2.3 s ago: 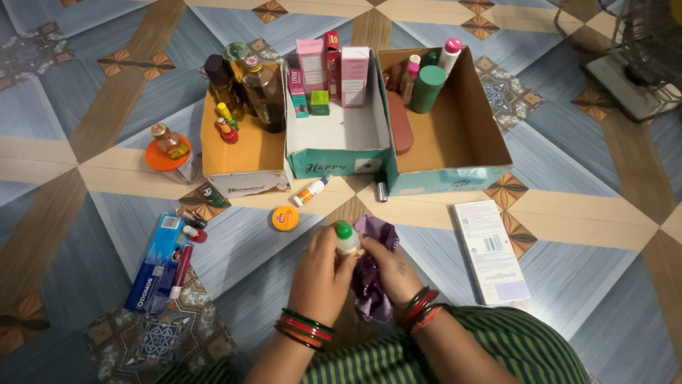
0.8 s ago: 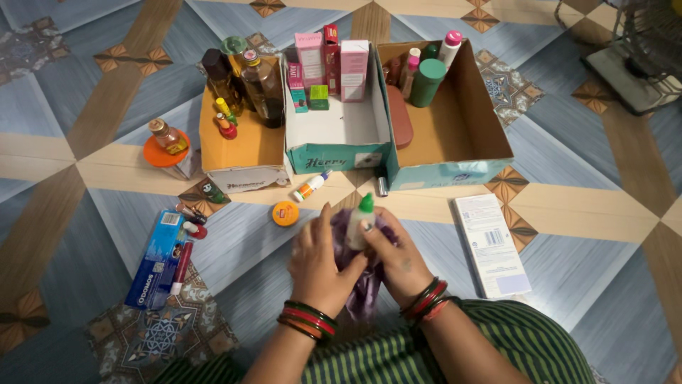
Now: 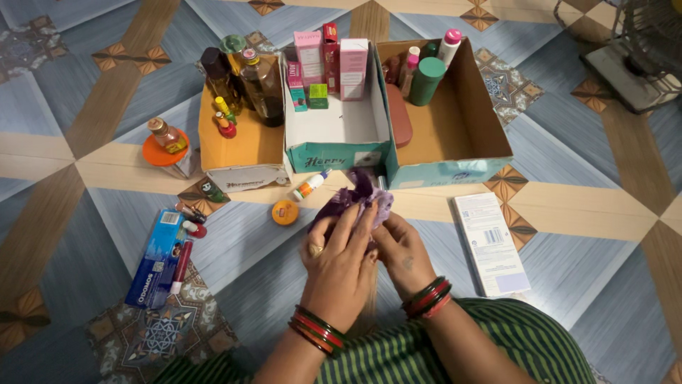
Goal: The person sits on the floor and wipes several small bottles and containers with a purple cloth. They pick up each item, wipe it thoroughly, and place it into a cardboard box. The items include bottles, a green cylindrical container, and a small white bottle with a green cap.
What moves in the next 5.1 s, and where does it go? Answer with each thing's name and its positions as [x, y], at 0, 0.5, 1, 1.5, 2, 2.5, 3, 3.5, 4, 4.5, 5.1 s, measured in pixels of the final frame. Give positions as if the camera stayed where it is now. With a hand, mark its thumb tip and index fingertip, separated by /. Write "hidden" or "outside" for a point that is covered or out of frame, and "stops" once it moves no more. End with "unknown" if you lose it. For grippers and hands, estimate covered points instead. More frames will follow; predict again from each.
small white bottle with green cap: [377, 215] [385, 210] [353, 244] [375, 215] [369, 228] [373, 225] [363, 229] [359, 227] [356, 224] [347, 231] [344, 226]
purple cloth: [356, 203] [360, 214] [356, 214] [351, 214] [360, 236] [354, 206] [350, 253] [363, 203] [339, 227] [352, 229] [347, 241]
left hand: [368, 254]/[369, 208] [360, 249]/[358, 208] [355, 261]/[344, 240] [354, 250]/[347, 199] [356, 255]/[355, 217] [370, 259]/[356, 209] [366, 262]/[356, 221] [371, 244]/[367, 201] [317, 224]/[334, 210] [357, 238]/[351, 215] [351, 232]/[345, 213]
right hand: [375, 225]/[362, 217] [383, 219]/[378, 216] [350, 256]/[355, 233] [374, 227]/[379, 215] [364, 242]/[363, 229] [364, 236]/[369, 228] [358, 240]/[367, 228] [359, 238]/[372, 212] [345, 245]/[357, 223] [350, 264]/[346, 238] [360, 244]/[343, 242]

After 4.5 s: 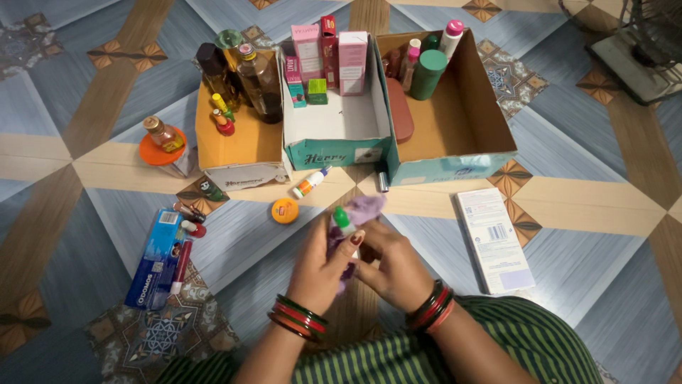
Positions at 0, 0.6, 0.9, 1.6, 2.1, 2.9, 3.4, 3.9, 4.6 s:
small white bottle with green cap: [346, 228] [343, 223] [350, 220] [363, 222] [382, 218] [356, 224] [359, 236] [338, 259] [372, 227]
purple cloth: [352, 226] [346, 239] [342, 242] [351, 265] [362, 212] [341, 266] [347, 257] [329, 277] [351, 231]
left hand: [357, 236]/[350, 212] [350, 230]/[344, 210] [354, 235]/[335, 205] [337, 225]/[342, 217] [363, 255]/[370, 202] [329, 241]/[331, 224] [344, 226]/[351, 219] [309, 223]/[316, 217] [349, 235]/[344, 202]
right hand: [350, 263]/[345, 236] [360, 242]/[343, 239] [356, 239]/[360, 221] [366, 240]/[369, 204] [376, 228]/[376, 213] [368, 228]/[372, 212] [354, 248]/[358, 226] [335, 273]/[340, 247] [369, 245]/[375, 208]

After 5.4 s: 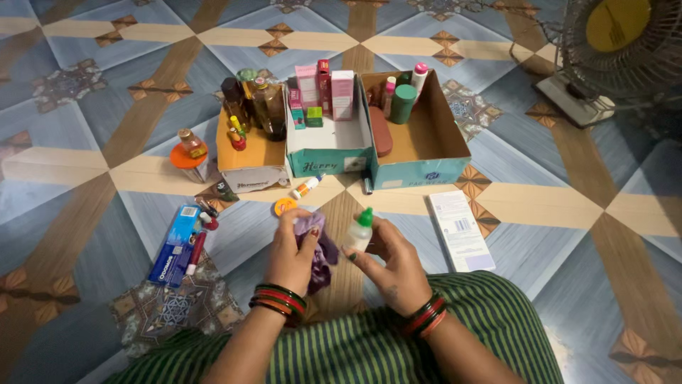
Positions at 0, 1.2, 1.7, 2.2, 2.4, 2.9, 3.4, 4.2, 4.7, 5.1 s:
small white bottle with green cap: [359, 235] [339, 240] [331, 245] [354, 263] [335, 254] [345, 255] [350, 254] [349, 243] [350, 248] [350, 253]
purple cloth: [318, 251] [353, 264] [370, 253] [367, 273] [336, 287] [355, 283] [368, 283] [352, 275] [342, 253] [372, 258]
left hand: [315, 232]/[303, 217] [350, 251]/[342, 228] [338, 257]/[332, 241] [354, 277]/[353, 257] [338, 264]/[337, 252] [344, 271]/[340, 251] [355, 264]/[350, 247] [338, 275]/[339, 247] [354, 274]/[352, 253] [356, 272]/[350, 245]
right hand: [348, 253]/[357, 217] [364, 236]/[343, 242] [373, 243]/[372, 244] [362, 241]/[351, 237] [340, 259]/[334, 238] [359, 245]/[350, 242] [367, 241]/[349, 252] [350, 249]/[349, 235] [338, 253]/[339, 226] [373, 234]/[363, 231]

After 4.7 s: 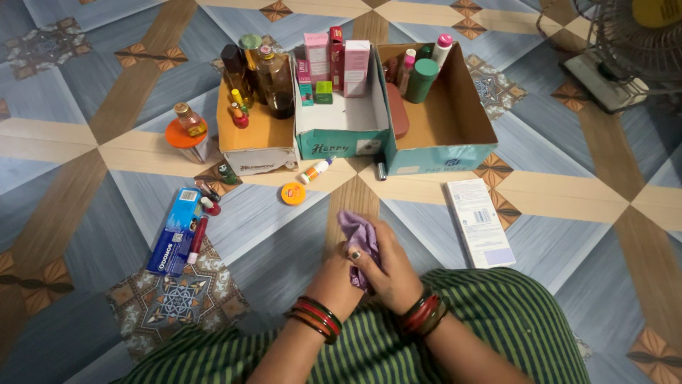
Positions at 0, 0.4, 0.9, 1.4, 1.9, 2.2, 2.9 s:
small white bottle with green cap: [364, 239] [365, 243] [371, 234] [352, 226] [376, 242] [368, 230] [363, 239]
purple cloth: [359, 245] [387, 249] [370, 268] [361, 254] [391, 264] [369, 263] [380, 267]
left hand: [369, 266]/[365, 243] [372, 264]/[364, 235] [365, 262]/[362, 242] [351, 248]/[348, 225] [373, 262]/[367, 229] [355, 262]/[356, 219] [366, 252]/[356, 224]
right hand: [355, 246]/[356, 217] [389, 224]/[378, 220] [376, 234]/[359, 231] [368, 248]/[372, 221] [396, 222]/[372, 229] [373, 237]/[357, 234] [383, 229]/[358, 248]

